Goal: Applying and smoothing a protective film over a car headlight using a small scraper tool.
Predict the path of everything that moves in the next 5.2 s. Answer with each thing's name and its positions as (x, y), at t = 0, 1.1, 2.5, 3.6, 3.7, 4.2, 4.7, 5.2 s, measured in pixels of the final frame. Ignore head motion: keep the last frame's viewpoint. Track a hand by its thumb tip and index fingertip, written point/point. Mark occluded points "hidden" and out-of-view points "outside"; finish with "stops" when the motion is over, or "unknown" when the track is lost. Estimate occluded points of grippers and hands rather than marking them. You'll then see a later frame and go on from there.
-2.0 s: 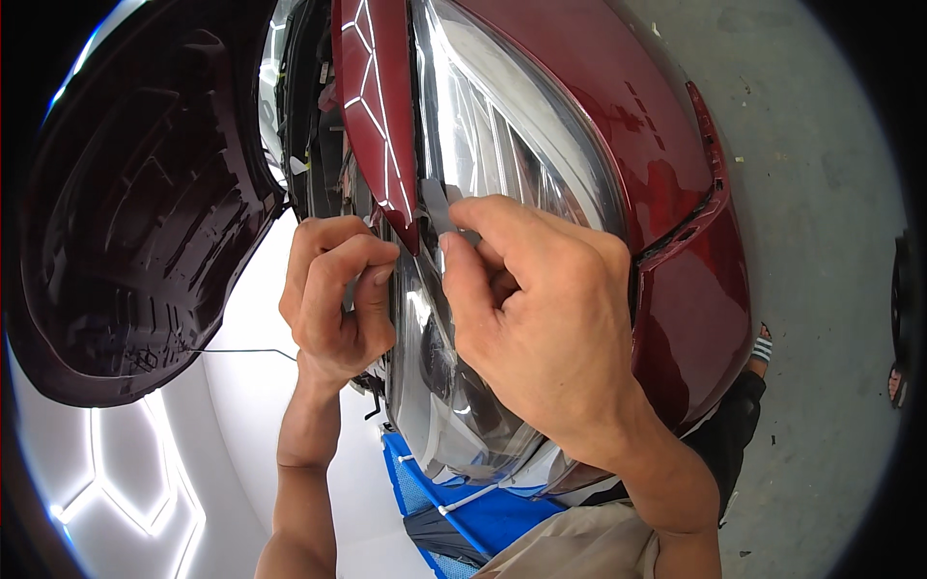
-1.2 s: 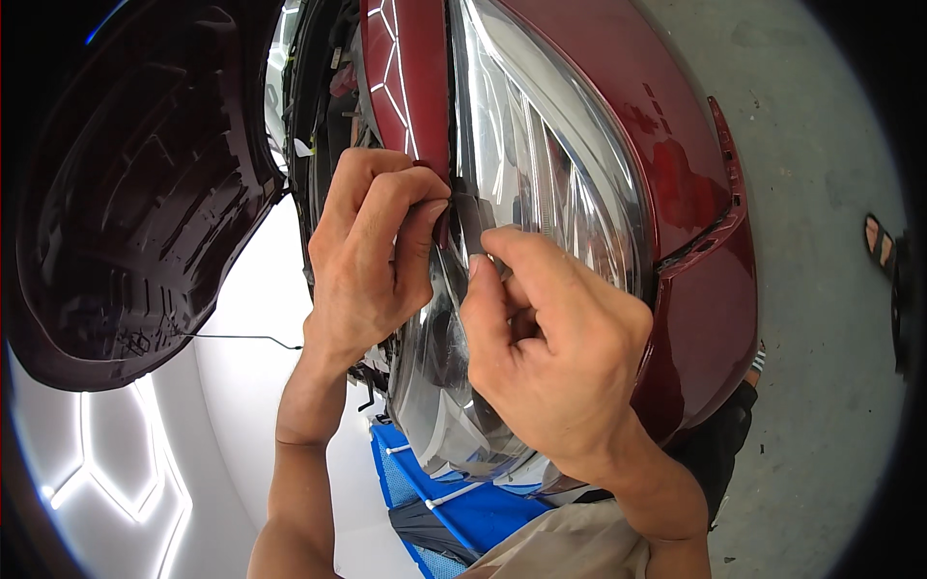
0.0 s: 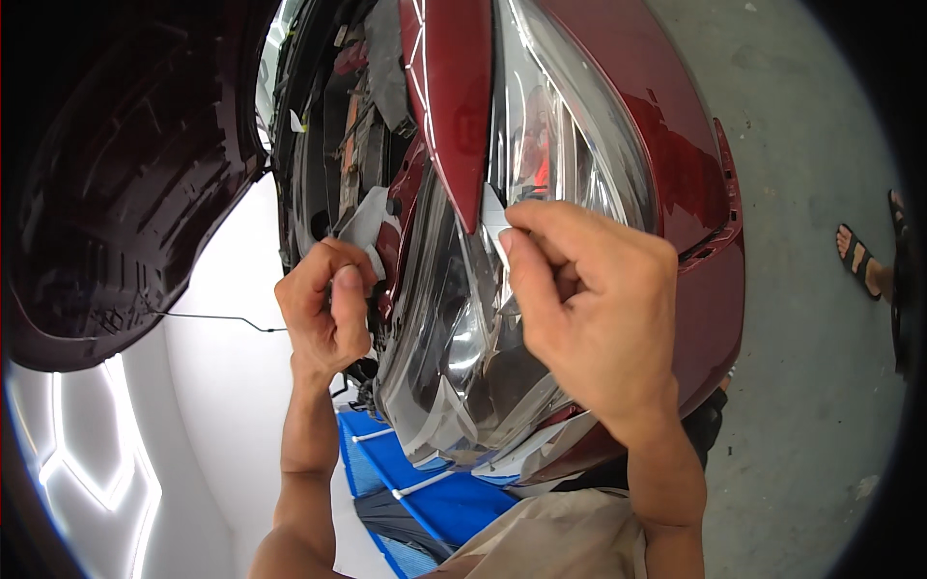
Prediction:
small gray scraper: (494, 217) (603, 260) (582, 223) (555, 234) (559, 232) (558, 236) (553, 262) (620, 310)
left hand: (353, 274)/(353, 271) (459, 285)/(464, 272) (466, 268)/(512, 207) (457, 267)/(494, 220) (456, 266)/(490, 219) (459, 267)/(491, 223) (460, 275)/(499, 243) (448, 269)/(455, 232)
right hand: (517, 237)/(517, 223) (615, 272)/(620, 254) (599, 243)/(600, 213) (581, 246)/(576, 229) (584, 241)/(578, 225) (583, 249)/(575, 231) (577, 275)/(569, 257) (646, 331)/(631, 300)

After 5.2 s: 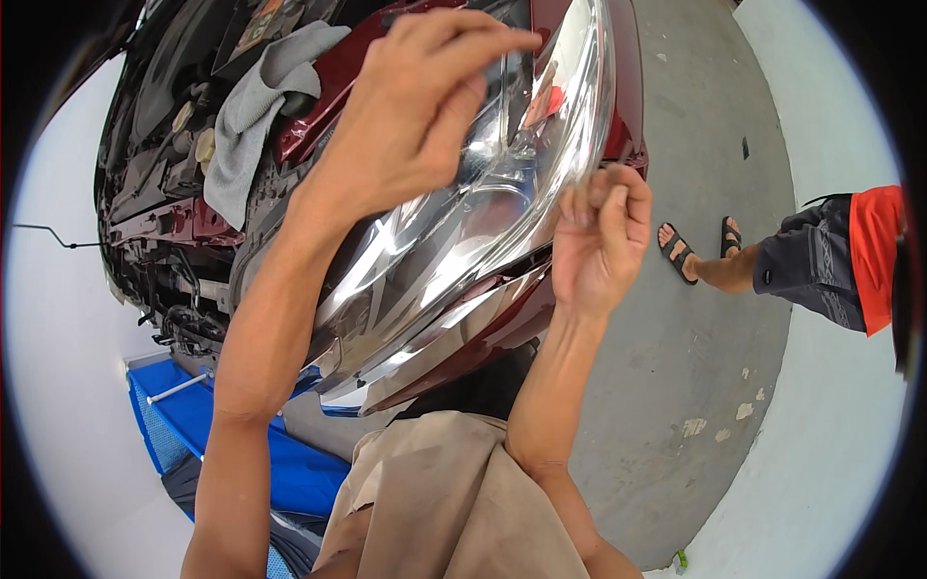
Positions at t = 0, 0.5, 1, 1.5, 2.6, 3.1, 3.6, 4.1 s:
small gray scraper: (601, 177) (551, 274) (493, 154) (156, 294) (614, 163) (616, 160) outside (477, 310)
left hand: (473, 90)/(532, 58) (499, 206)/(541, 150) (474, 212)/(507, 143) (514, 188)/(510, 108) (528, 155)/(550, 88) (554, 127)/(550, 56) (533, 110)/(543, 75) (541, 181)/(555, 153)
right hand: (621, 195)/(615, 170) (568, 296)/(556, 259) (530, 148)/(523, 155) (220, 258)/(178, 245) (614, 175)/(608, 162) (616, 173)/(610, 159) outside (439, 314)/(431, 291)

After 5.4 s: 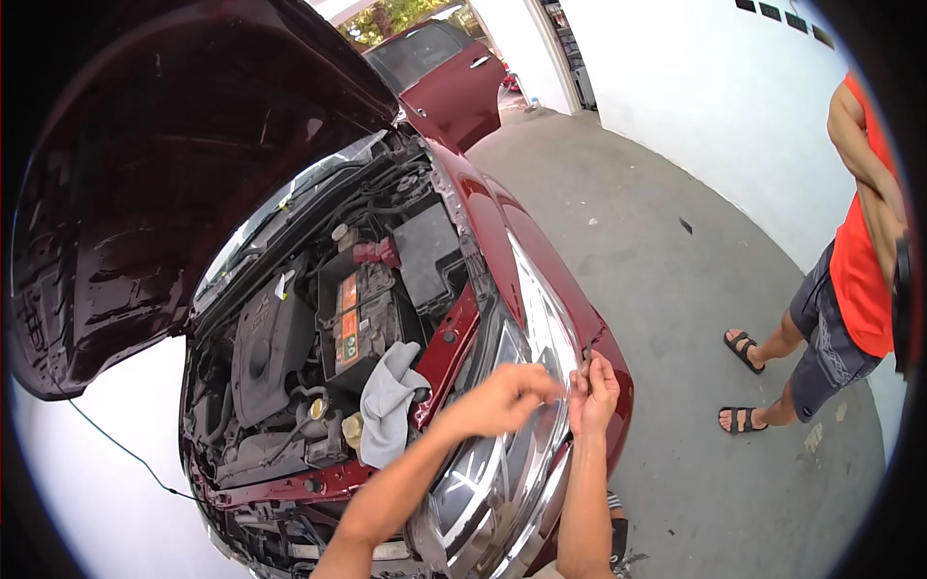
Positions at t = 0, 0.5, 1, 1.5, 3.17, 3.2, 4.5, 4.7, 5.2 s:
small gray scraper: (587, 362) (567, 344) (591, 350) (585, 358) (539, 335) (539, 336) (588, 359) (601, 403) (556, 453)
left hand: (540, 404)/(556, 402) (274, 217)/(322, 177) (550, 381)/(554, 358) (551, 386)/(545, 378) (504, 338)/(529, 321) (505, 340)/(529, 321) (505, 331)/(522, 314) (543, 479)/(534, 472) (552, 419)/(543, 424)
right hand: (597, 359)/(590, 351) (570, 347)/(564, 335) (600, 354)/(593, 339) (588, 361)/(585, 350) (553, 336)/(546, 329) (553, 336)/(546, 328) (600, 368)/(590, 354) (622, 402)/(605, 388) (557, 446)/(552, 441)

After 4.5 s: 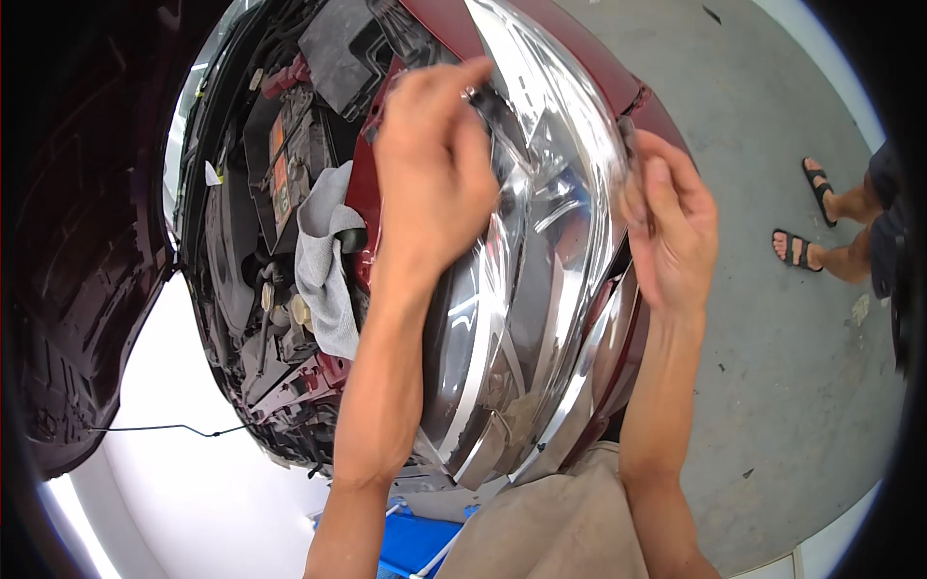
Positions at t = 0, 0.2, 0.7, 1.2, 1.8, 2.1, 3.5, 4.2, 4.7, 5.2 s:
small gray scraper: (630, 148) (658, 226) (587, 339) (582, 118) (564, 103) (564, 99) (558, 103) (563, 102) (560, 110) (558, 118)
left hand: (462, 113)/(486, 77) (569, 368)/(556, 354) (575, 275)/(557, 284) (435, 119)/(456, 92) (452, 122)/(476, 97) (460, 123)/(479, 93) (459, 137)/(479, 110) (465, 135)/(481, 112) (460, 136)/(477, 113) (454, 146)/(475, 119)
right hand: (655, 165)/(632, 140) (693, 228)/(662, 200) (589, 326)/(579, 312) (584, 132)/(588, 105) (575, 120)/(570, 85) (575, 115)/(573, 81) (575, 101)/(570, 95) (587, 105)/(575, 90) unknown

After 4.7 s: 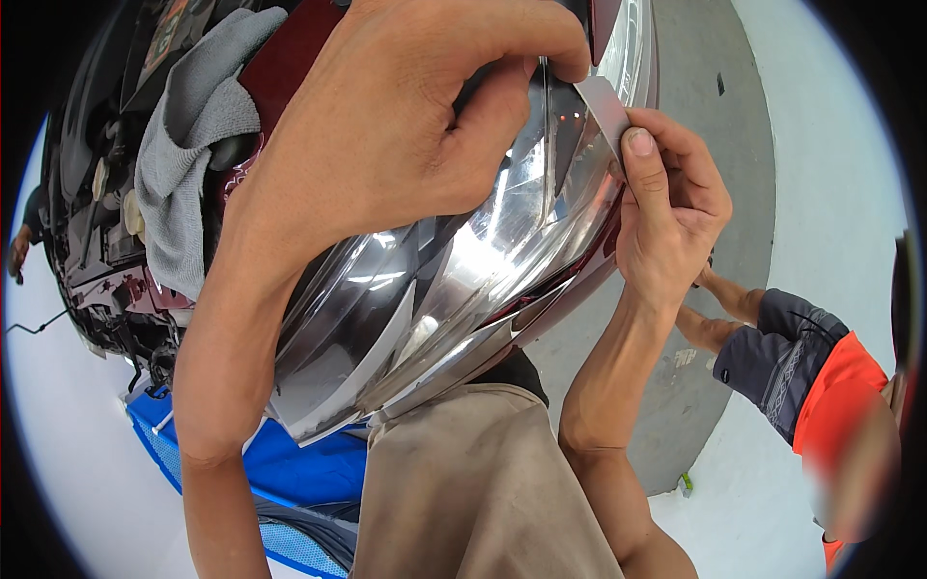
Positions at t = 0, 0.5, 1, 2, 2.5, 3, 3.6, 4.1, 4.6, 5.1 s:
small gray scraper: (603, 115) (595, 121) (601, 114) (591, 120) (592, 121) (580, 140) (581, 133) (565, 154) (558, 165) (662, 218)
left hand: (496, 77)/(539, 63) (478, 85)/(533, 70) (483, 78)/(538, 64) (473, 73)/(536, 70) (477, 70)/(535, 66) (470, 83)/(522, 87) (480, 92)/(515, 89) (482, 110)/(506, 103) (496, 111)/(523, 112) (511, 310)/(546, 229)

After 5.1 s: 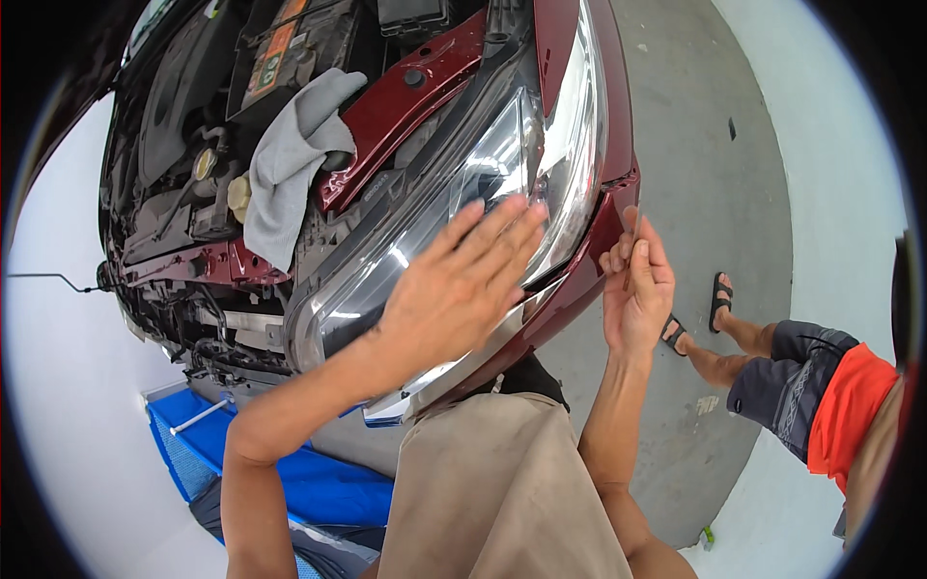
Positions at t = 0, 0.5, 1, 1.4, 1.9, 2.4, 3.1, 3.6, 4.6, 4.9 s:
small gray scraper: (636, 229) (586, 163) (575, 156) (582, 164) (581, 171) (580, 174) (573, 166) (598, 185) (604, 186) (600, 193)
left hand: (514, 293)/(537, 230) (492, 109)/(527, 84) (495, 118)/(540, 104) (496, 112)/(538, 87) (499, 110)/(539, 87) (510, 108)/(547, 88) (515, 114)/(551, 91) (528, 113)/(564, 107) (533, 74)/(496, 68) (534, 82)/(491, 73)
right hand: (644, 241)/(633, 207) (591, 179)/(588, 167) (582, 178)/(595, 162) (586, 175)/(588, 178) (581, 181)/(587, 181) (581, 182)/(587, 182) (577, 177)/(573, 183) (603, 196)/(600, 194) (613, 180)/(601, 172) (611, 189)/(599, 182)

